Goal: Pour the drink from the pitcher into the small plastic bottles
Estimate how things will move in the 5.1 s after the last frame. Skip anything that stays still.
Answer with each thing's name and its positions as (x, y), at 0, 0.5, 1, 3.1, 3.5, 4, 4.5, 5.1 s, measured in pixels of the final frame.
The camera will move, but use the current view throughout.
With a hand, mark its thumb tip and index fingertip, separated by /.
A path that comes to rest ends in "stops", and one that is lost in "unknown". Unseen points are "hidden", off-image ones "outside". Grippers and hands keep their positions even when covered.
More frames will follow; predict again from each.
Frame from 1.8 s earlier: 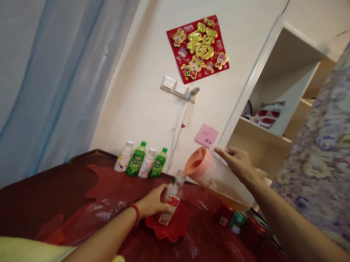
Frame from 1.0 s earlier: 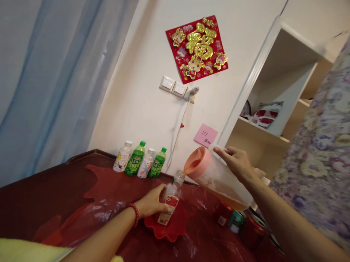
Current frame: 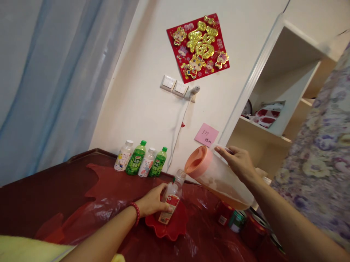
clear pitcher with orange lid: (220, 179) (220, 179) (218, 181) (220, 217) stops
white bottle cap: hidden hidden hidden outside outside outside (196, 176) (182, 171)
left hand: (173, 212)/(172, 192) (172, 211)/(172, 193) (173, 211)/(172, 193) (175, 208)/(172, 190) (176, 206)/(173, 188) (176, 206)/(173, 188) (177, 208)/(175, 190) (175, 210)/(174, 191)

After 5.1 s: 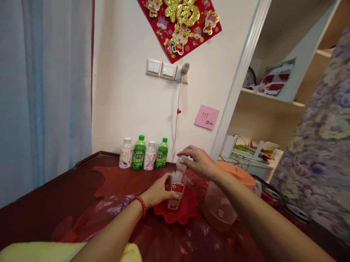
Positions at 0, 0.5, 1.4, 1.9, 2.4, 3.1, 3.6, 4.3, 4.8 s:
clear bottle with red label: (177, 188) (177, 188) (177, 187) (177, 187) (177, 187) (179, 185) (179, 183) (190, 161) (203, 166)
white bottle cap: (182, 159) (183, 159) (182, 158) (182, 158) (183, 159) (180, 158) (183, 155) (196, 139) (210, 148)
left hand: (180, 197)/(177, 179) (180, 197)/(178, 179) (181, 196)/(178, 179) (181, 196)/(178, 179) (180, 196)/(178, 179) (180, 191)/(177, 176) (180, 187)/(175, 172) (179, 183)/(175, 167) (155, 167)/(156, 169)
right hand: (181, 160)/(176, 156) (179, 161)/(177, 157) (183, 157)/(178, 153) (181, 159)/(178, 153) (180, 159)/(179, 154) (175, 155)/(178, 155) (174, 160)/(181, 159) (192, 140)/(195, 142) unknown

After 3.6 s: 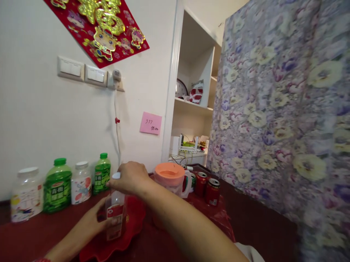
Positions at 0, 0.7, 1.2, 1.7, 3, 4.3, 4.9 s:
clear bottle with red label: (115, 210) (116, 182) (144, 179) (159, 177) (166, 161) stops
white bottle cap: (116, 175) (133, 153) (155, 156) (168, 159) stops
green plastic bottle: (102, 175) (102, 175) (102, 175) (102, 175) (102, 175) (99, 179) (92, 180)
left hand: (119, 214)/(117, 196) (118, 209)/(117, 190) (82, 203)/(86, 204) (82, 206)/(87, 207) (81, 203)/(85, 206) (92, 192)/(76, 181) (90, 189)/(84, 171)
right hand: (104, 185)/(118, 179) (129, 155)/(134, 156) unknown

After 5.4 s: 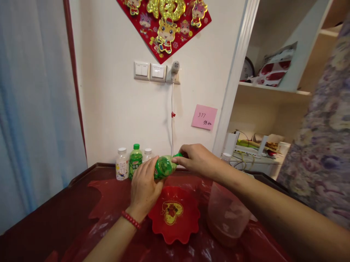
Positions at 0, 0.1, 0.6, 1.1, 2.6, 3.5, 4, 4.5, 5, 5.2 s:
clear pitcher with orange lid: (229, 211) (229, 211) (229, 211) (229, 211) hidden (213, 176) (210, 175) (210, 171) stops
green plastic bottle: (163, 167) (165, 167) (169, 179) (173, 192) (175, 192) stops
green bottle cap: (178, 156) (183, 155) (198, 211) hidden hidden hidden hidden hidden hidden hidden
left hand: (162, 174)/(160, 157) (164, 175)/(161, 157) (177, 182)/(170, 166) (182, 195)/(174, 177) (181, 196)/(177, 179) (180, 202)/(176, 183) stops
right hand: (174, 161)/(178, 160) (180, 163)/(175, 158) (201, 225)/(198, 216) outside/(212, 261) unknown

